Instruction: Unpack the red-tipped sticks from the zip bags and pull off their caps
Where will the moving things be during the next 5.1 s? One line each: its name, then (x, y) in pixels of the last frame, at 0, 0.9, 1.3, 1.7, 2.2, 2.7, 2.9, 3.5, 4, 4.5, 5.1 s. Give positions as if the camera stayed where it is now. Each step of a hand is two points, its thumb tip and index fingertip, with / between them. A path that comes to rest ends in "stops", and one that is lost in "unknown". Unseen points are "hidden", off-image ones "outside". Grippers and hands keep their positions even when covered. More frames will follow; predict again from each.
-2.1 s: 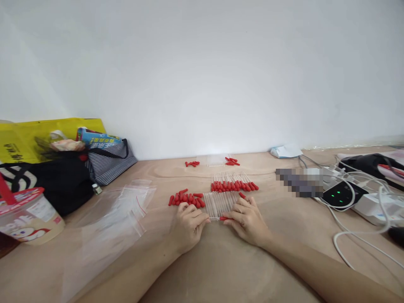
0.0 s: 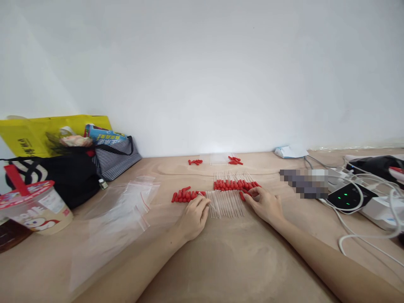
red rubber cap: hidden hidden (224, 186) (224, 210) (221, 220) (221, 224) (221, 224) (245, 192) (246, 194) stops
clear dropper stick: hidden hidden hidden (213, 211) (213, 220) (214, 223) (214, 223) (210, 209) (207, 199) (212, 205) (209, 205)
left hand: (206, 208)/(212, 205) (202, 210)/(207, 205) (202, 211)/(207, 204) (210, 213)/(213, 203) (213, 220)/(213, 222) (213, 222)/(212, 225) (215, 223)/(213, 226) (195, 208)/(202, 195) (201, 199)/(209, 192) (213, 208)/(217, 199) (201, 206)/(208, 205)
right hand: (246, 195)/(250, 196) (223, 188)/(220, 184) (224, 184)/(220, 183) (233, 210)/(227, 208) (221, 223)/(219, 218) (225, 225)/(223, 226) (225, 226)/(223, 228) (247, 195)/(242, 190) (245, 196)/(249, 197) (248, 193)/(246, 194) (242, 187)/(237, 184)

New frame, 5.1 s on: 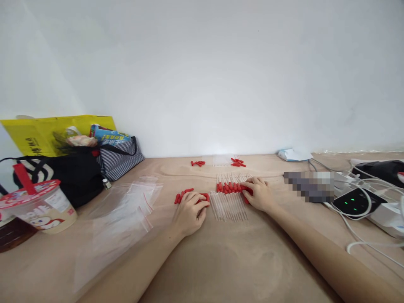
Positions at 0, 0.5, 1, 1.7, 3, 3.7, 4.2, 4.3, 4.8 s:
red rubber cap: hidden (259, 188) (231, 213) (227, 218) (256, 196) (255, 197) (257, 199) (257, 199) hidden
clear dropper stick: hidden (253, 181) (220, 213) (218, 218) (212, 201) (213, 207) (212, 208) (212, 208) hidden
red rubber cap: hidden hidden hidden hidden hidden hidden hidden (221, 184) (237, 193)
red rubber cap: hidden hidden hidden hidden (219, 187) (219, 187) (214, 187) (213, 187) (207, 187)
left hand: (205, 207)/(211, 206) (205, 206)/(209, 204) (219, 213)/(221, 207) (220, 216)/(216, 218) (210, 201)/(215, 197) (216, 215)/(220, 202) (200, 206)/(204, 208) (202, 207)/(205, 209) (205, 207)/(204, 207)
right hand: (245, 189)/(241, 186) (253, 186)/(250, 181) (240, 217)/(233, 214) (226, 221)/(223, 217) (256, 199)/(259, 199) (257, 193)/(256, 195) (219, 183)/(226, 184) (218, 183)/(224, 183) (235, 194)/(236, 196)

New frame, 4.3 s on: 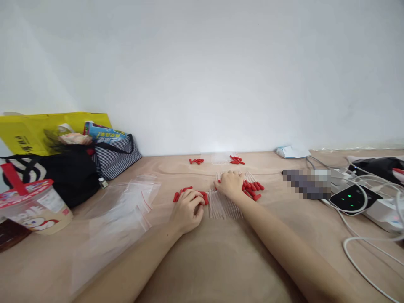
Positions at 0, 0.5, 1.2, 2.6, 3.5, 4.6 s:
red rubber cap: (220, 183) (236, 191) (226, 214) (239, 204) (244, 194) (244, 196)
clear dropper stick: hidden (222, 189) (216, 214) (216, 210) (212, 202) (211, 203)
red rubber cap: (212, 186) (206, 186) (185, 168) stops
clear dropper stick: hidden (209, 176) (198, 175) hidden hidden hidden
left hand: (201, 206)/(204, 207) (204, 205)/(203, 206) (217, 213)/(216, 215) (208, 210)/(212, 209) (216, 215)/(216, 204) (211, 211)/(210, 206)
right hand: (217, 181)/(223, 181) (234, 193)/(235, 194) (229, 215)/(225, 212) (243, 208)/(238, 206) (243, 197)/(246, 197) (214, 236)/(213, 229)

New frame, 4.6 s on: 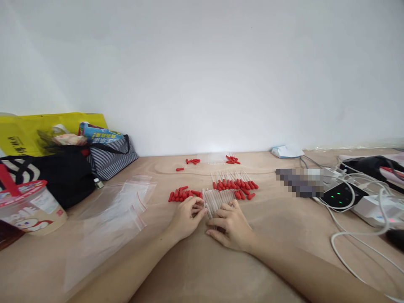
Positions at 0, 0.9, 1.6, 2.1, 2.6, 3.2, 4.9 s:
red rubber cap: (180, 169) (180, 169) (180, 167) (181, 166) (206, 209) (209, 220) (172, 194)
clear dropper stick: hidden hidden hidden (189, 166) (219, 207) (217, 218) (224, 203)
left hand: (206, 210)/(205, 206) (213, 214)/(207, 209) (183, 176)/(184, 174) (180, 166)/(181, 167) (207, 212)/(208, 211) (210, 222)/(209, 224) (179, 189)/(178, 186)
right hand: (208, 235)/(208, 228) (228, 198)/(225, 199) (231, 204)/(230, 206) (235, 202)/(232, 205) (223, 215)/(218, 201) (222, 218)/(218, 218) (217, 204)/(221, 195)

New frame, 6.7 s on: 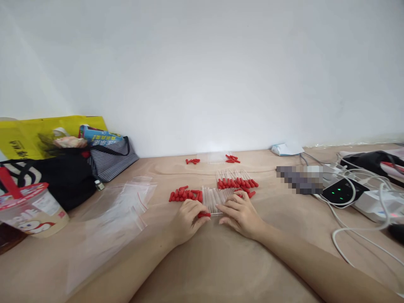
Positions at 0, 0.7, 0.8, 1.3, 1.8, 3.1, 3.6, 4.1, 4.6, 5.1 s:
red rubber cap: (205, 215) (208, 220) (208, 220) (189, 203) (169, 189) (172, 197) stops
clear dropper stick: (217, 215) (216, 219) (216, 219) (231, 198) (228, 200) (234, 201) hidden hidden hidden hidden
red rubber cap: hidden hidden hidden (219, 184) (219, 184) (220, 183) (203, 202) (207, 212) (210, 217) (208, 217)
clear dropper stick: hidden hidden hidden (218, 176) (218, 176) (219, 175) (216, 198) (219, 211) (218, 216) (218, 216)
left hand: (210, 217)/(208, 216) (212, 224)/(210, 224) (212, 225)/(210, 225) (186, 204)/(190, 202) (174, 189)/(169, 186) (221, 178)/(217, 180) (202, 204)/(200, 208) (210, 215)/(209, 209) (212, 218)/(208, 219) (208, 217)/(207, 219)
right hand: (219, 219)/(215, 209) (221, 220)/(221, 220) (221, 220)/(221, 221) (237, 203)/(232, 200) (229, 197)/(226, 197) (235, 191)/(233, 194) (225, 209)/(229, 184) (224, 210)/(220, 209) (226, 214)/(223, 215) (228, 215)/(225, 214)

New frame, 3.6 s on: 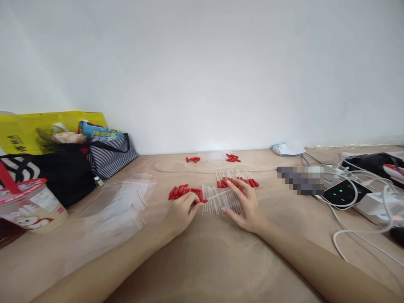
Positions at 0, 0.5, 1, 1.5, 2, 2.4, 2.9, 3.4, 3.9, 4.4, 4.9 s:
red rubber cap: (203, 201) (207, 211) (209, 216) (208, 216) (172, 183) (165, 195) (167, 195) hidden hidden hidden hidden
clear dropper stick: (216, 197) (219, 210) (218, 215) (217, 215) (235, 198) (230, 202) (230, 203) hidden hidden hidden hidden
red-capped clear dropper stick: hidden hidden hidden hidden hidden hidden hidden hidden (237, 182) (221, 205) (213, 216)
left hand: (202, 203)/(199, 207) (210, 215)/(209, 208) (211, 217)/(208, 218) (207, 216)/(207, 218) (172, 187)/(173, 179) (168, 189)/(166, 189) (167, 188)/(167, 189) (178, 192)/(179, 187) (188, 200)/(192, 199) (204, 213)/(207, 198) (206, 214)/(207, 217)
right hand: (225, 208)/(229, 184) (224, 209)/(220, 208) (225, 214)/(223, 214) (228, 214)/(225, 214) (239, 194)/(234, 194) (230, 199)/(228, 197) (227, 219)/(226, 200) (227, 201)/(229, 189) (232, 179)/(236, 185) (232, 209)/(227, 206) (219, 218)/(217, 215)

